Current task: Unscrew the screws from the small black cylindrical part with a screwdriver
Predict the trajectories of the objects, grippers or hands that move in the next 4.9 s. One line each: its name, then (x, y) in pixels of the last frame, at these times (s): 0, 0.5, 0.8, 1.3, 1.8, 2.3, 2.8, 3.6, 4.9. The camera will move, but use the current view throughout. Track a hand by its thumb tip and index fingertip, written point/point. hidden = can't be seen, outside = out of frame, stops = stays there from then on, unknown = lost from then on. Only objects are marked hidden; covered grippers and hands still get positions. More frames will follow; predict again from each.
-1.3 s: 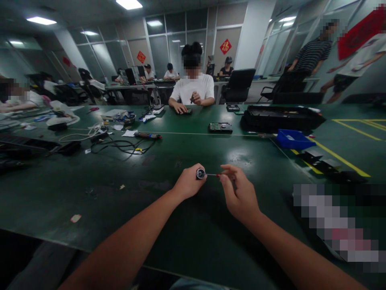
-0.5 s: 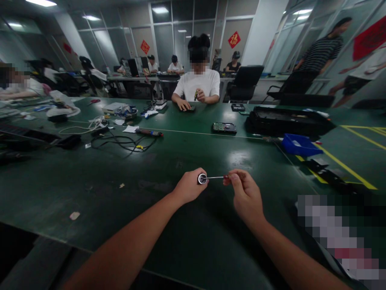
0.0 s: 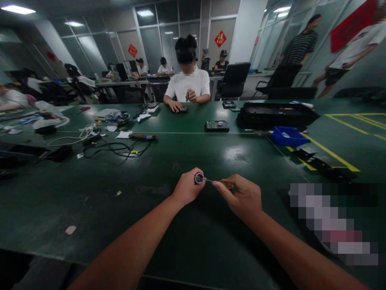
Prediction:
small red-handled screwdriver: (217, 183) (218, 183) (219, 182) (218, 181) (218, 183) (220, 180) (223, 177) (220, 177) (219, 183)
right hand: (214, 183)/(221, 187) (217, 186)/(213, 178) (218, 182)/(218, 178) (223, 181)/(220, 175) (221, 181)/(218, 180) (228, 173)/(223, 174) (232, 171)/(226, 172) (226, 174)/(223, 172) (219, 183)/(220, 181)

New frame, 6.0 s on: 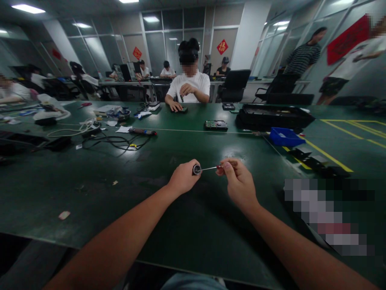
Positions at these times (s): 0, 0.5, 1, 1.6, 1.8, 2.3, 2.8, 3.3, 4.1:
small round connector insert: (197, 169) (196, 169) (196, 169) (196, 170) (196, 170) (196, 169) (202, 181) (202, 181) hidden
right hand: (225, 162)/(221, 164) (220, 165)/(218, 164) (222, 163)/(219, 163) (219, 168)/(215, 170) (221, 165)/(218, 163) (229, 159)/(224, 161) (228, 162)/(223, 165) (218, 172)/(217, 173) (213, 184)/(208, 185)

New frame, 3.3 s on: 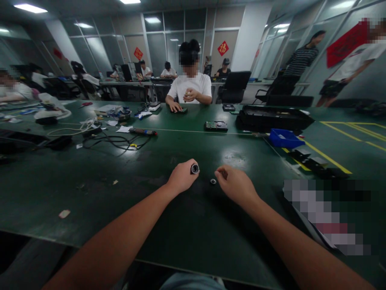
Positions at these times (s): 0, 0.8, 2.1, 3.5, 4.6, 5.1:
small black cylindrical connector with metal rim: (194, 168) (196, 170) (200, 174) (195, 168) stops
small red-handled screwdriver: (218, 174) hidden hidden (217, 165) (212, 172) (214, 172)
small round connector insert: (213, 182) hidden (201, 174) (195, 168) stops
left hand: (199, 171)/(197, 171) (199, 174)/(199, 173) (205, 178)/(205, 176) (201, 171)/(198, 171) stops
right hand: (217, 172)/(216, 174) (212, 184)/(207, 185) (215, 171)/(211, 168) (226, 160)/(221, 159) (213, 173)/(215, 172) (216, 171)/(212, 164)

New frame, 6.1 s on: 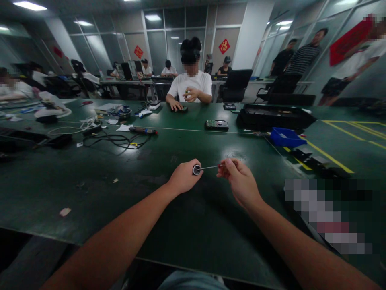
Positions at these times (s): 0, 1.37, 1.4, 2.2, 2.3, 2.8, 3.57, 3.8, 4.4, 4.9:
small black cylindrical connector with metal rim: (197, 169) (197, 169) (197, 169) (203, 176) (203, 177) (195, 165) (196, 169) (197, 170) stops
small red-handled screwdriver: (219, 166) hidden hidden hidden hidden (218, 178) (215, 168) (215, 171) (214, 171) (220, 165)
small round connector insert: (197, 169) hidden hidden (205, 176) (204, 177) (195, 165) (197, 169) stops
left hand: (202, 171)/(200, 171) (202, 173)/(200, 172) (202, 173)/(201, 172) (205, 181)/(208, 179) (206, 180)/(208, 178) (202, 168)/(198, 167) (203, 171)/(200, 171) (204, 172)/(202, 172) (203, 171)/(200, 172) (205, 174)/(203, 174)
right hand: (226, 158)/(222, 163) (213, 186)/(213, 187) (213, 185)/(211, 185) (207, 177)/(208, 174) (209, 175)/(210, 172) (218, 166)/(215, 170) (220, 165)/(221, 166) (216, 168)/(224, 175) (218, 173)/(214, 171) (228, 159)/(222, 160)

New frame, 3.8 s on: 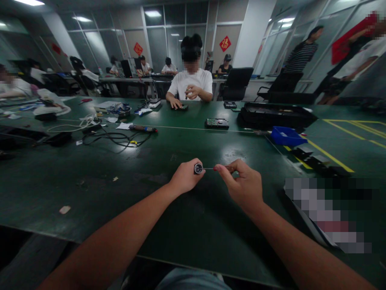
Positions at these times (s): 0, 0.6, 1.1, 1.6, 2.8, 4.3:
small red-handled screwdriver: (216, 169) (215, 169) (221, 164) stops
right hand: (217, 166)/(225, 173) (219, 171)/(214, 170) (229, 157)/(223, 159) (228, 159)/(224, 160) (232, 159)/(225, 162) (229, 158)/(224, 163)

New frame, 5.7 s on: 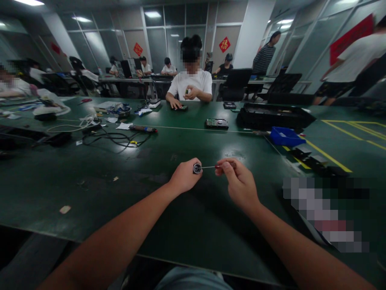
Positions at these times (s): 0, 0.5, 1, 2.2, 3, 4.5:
right hand: (223, 162)/(218, 164) (226, 160)/(222, 163) (212, 169)/(218, 174) (217, 168)/(215, 162) (226, 161)/(222, 164) (223, 164)/(221, 161)

